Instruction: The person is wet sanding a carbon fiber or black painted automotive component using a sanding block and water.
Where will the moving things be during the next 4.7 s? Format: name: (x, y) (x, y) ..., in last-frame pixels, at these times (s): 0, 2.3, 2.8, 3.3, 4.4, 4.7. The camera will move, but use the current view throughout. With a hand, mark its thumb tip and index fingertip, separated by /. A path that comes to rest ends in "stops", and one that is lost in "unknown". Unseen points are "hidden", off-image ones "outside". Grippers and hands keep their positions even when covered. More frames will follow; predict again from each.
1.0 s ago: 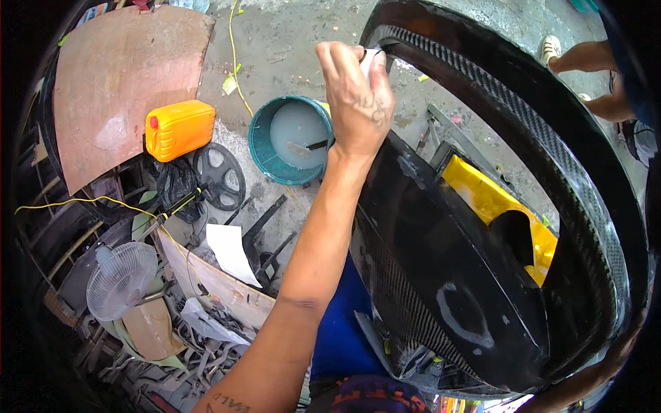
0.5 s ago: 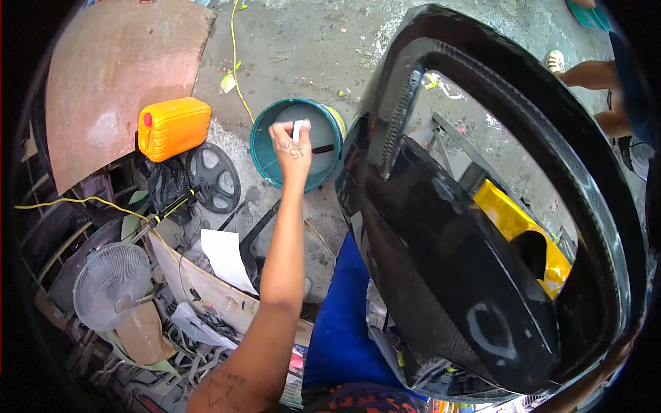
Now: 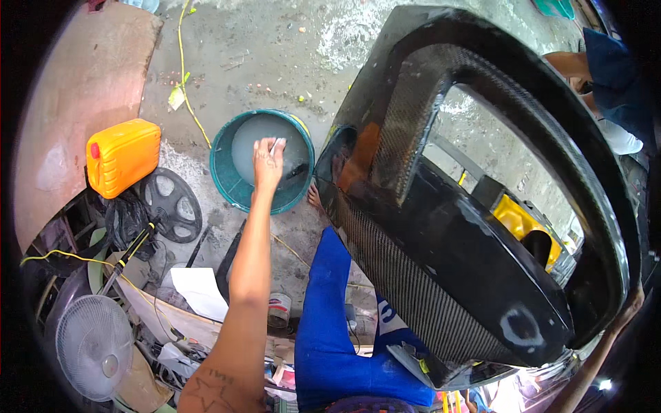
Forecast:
white sanding block: (275, 147) (371, 81) (358, 64) (261, 203) (232, 240) (216, 253)
black sandpaper piece: hidden hidden hidden hidden (222, 232) (206, 248)
left hand: (282, 144)/(274, 141) (382, 82)/(363, 88) (369, 68)/(342, 73) (259, 201)/(244, 197) (246, 242)/(228, 224) (228, 254)/(210, 238)

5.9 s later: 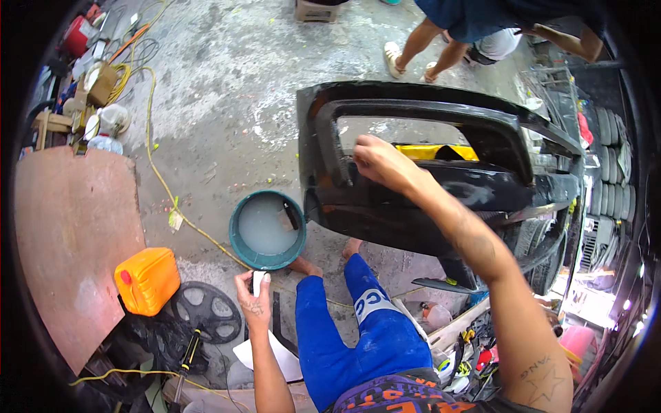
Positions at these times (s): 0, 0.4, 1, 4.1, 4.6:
white sanding block: (258, 282) (278, 258) (337, 89) (329, 124) (334, 114)
black sandpaper piece: (251, 283) (269, 258) (330, 86) hidden hidden
left hand: (266, 276)/(254, 274) (285, 253)/(275, 248) (352, 91)/(342, 79) (334, 127)/(323, 129) (336, 125)/(324, 127)
right hand: (368, 164)/(366, 161) (554, 204)/(555, 201) (560, 190)/(568, 174) unknown

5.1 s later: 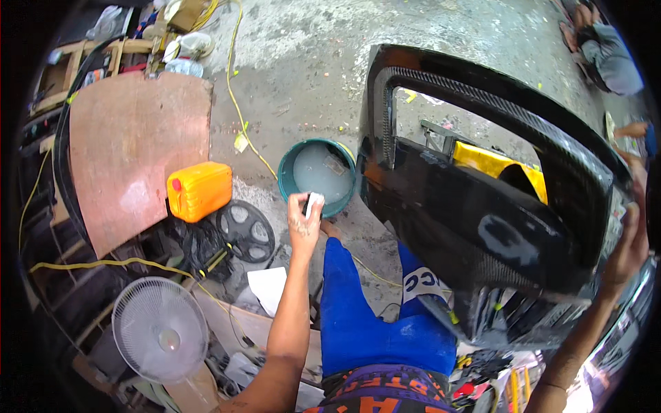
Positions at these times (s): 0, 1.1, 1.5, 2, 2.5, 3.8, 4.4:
white sanding block: (313, 203) (166, 192) (175, 100) (168, 86) (273, 93) (317, 115) (343, 63)
black sandpaper piece: (307, 204) (164, 185) (180, 89) (178, 70) (279, 80) (316, 114) (340, 62)
left hand: (317, 201)/(308, 199) (175, 186)/(174, 174) (185, 108)/(189, 92) (183, 89)/(191, 72) (272, 100)/(287, 91) (311, 124)/(320, 121) (322, 71)/(342, 70)

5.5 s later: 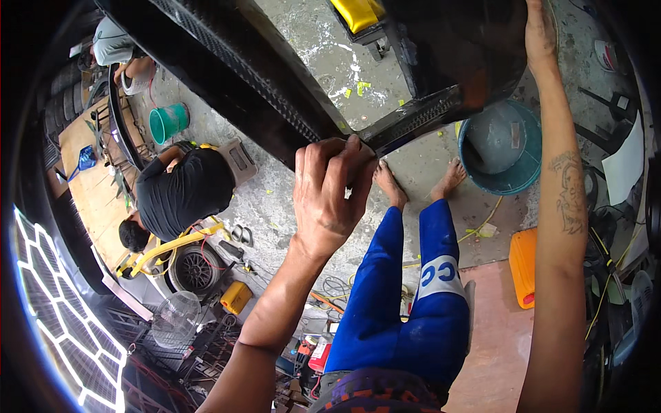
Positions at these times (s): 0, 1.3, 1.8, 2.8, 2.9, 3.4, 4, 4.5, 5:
white sanding block: hidden (393, 217) (390, 225) (496, 151) stops
black sandpaper piece: (349, 178) (390, 209) (390, 226) (465, 216) (420, 207) (347, 209) (367, 228) (352, 194) (348, 185)
left hand: (367, 164)/(355, 140) (398, 245)/(395, 209) (392, 244)/(390, 211) (475, 243)/(472, 187) (430, 238)/(426, 192) (357, 211)/(361, 200) (356, 221)/(370, 209) (367, 195)/(361, 188) (353, 188)/(345, 182)
right hand: outside (399, 221)/(400, 194) (393, 236)/(393, 199) (475, 217)/(478, 190) (430, 204)/(431, 178) (408, 180)/(404, 153) (380, 211)/(370, 202) (432, 133)/(429, 110) (437, 123)/(436, 99)

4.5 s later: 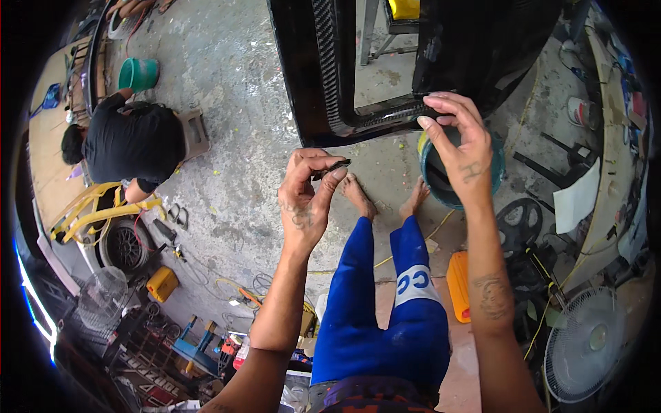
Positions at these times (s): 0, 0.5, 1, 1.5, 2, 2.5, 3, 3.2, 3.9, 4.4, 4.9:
black sandpaper piece: (330, 168) (329, 158) (401, 156) (409, 154) (389, 151) (350, 150) (367, 169) (374, 177) (352, 176) (374, 162) (375, 145)
teal plastic water basin: (463, 168) (463, 168) (459, 166) (461, 168) (442, 169) (406, 173) (385, 174) stops
left hand: (346, 172)/(340, 164) (333, 162)/(327, 154) (404, 150)/(403, 150) (413, 151)/(412, 151) (393, 149)/(391, 151) (356, 147)/(354, 146) (324, 151)/(318, 146) (373, 176)/(371, 173) (362, 171)/(354, 167) (366, 154)/(364, 155) (374, 135)/(371, 136)
right hand: (423, 125)/(426, 104) (431, 116)/(437, 95) (486, 175)/(502, 168) (496, 177)/(506, 168) (475, 185)/(486, 177) (438, 195)/(449, 184) (414, 202)/(428, 189) (433, 208)/(448, 196) (417, 133)/(414, 108) (391, 139)/(368, 108) (395, 127)/(370, 100)

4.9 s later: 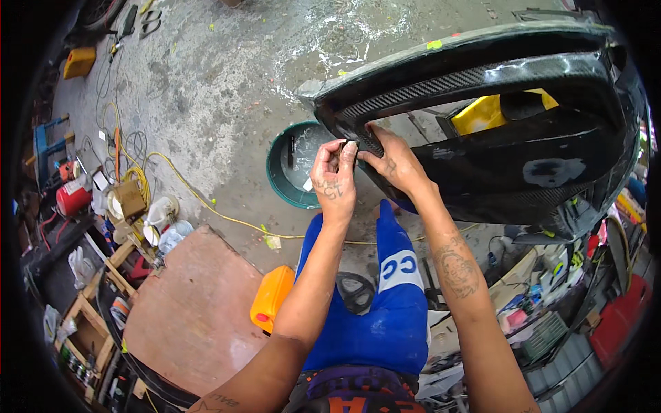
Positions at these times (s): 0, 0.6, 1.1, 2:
black sandpaper piece: (343, 151) (361, 150) (369, 141) (367, 156)
left hand: (351, 145)/(347, 143) (364, 149)/(358, 152) (369, 140)/(361, 143) (360, 138)/(359, 142)
right hand: (362, 155)/(370, 124) (385, 118)/(364, 116) (410, 108)/(367, 112) (408, 109)/(364, 108)

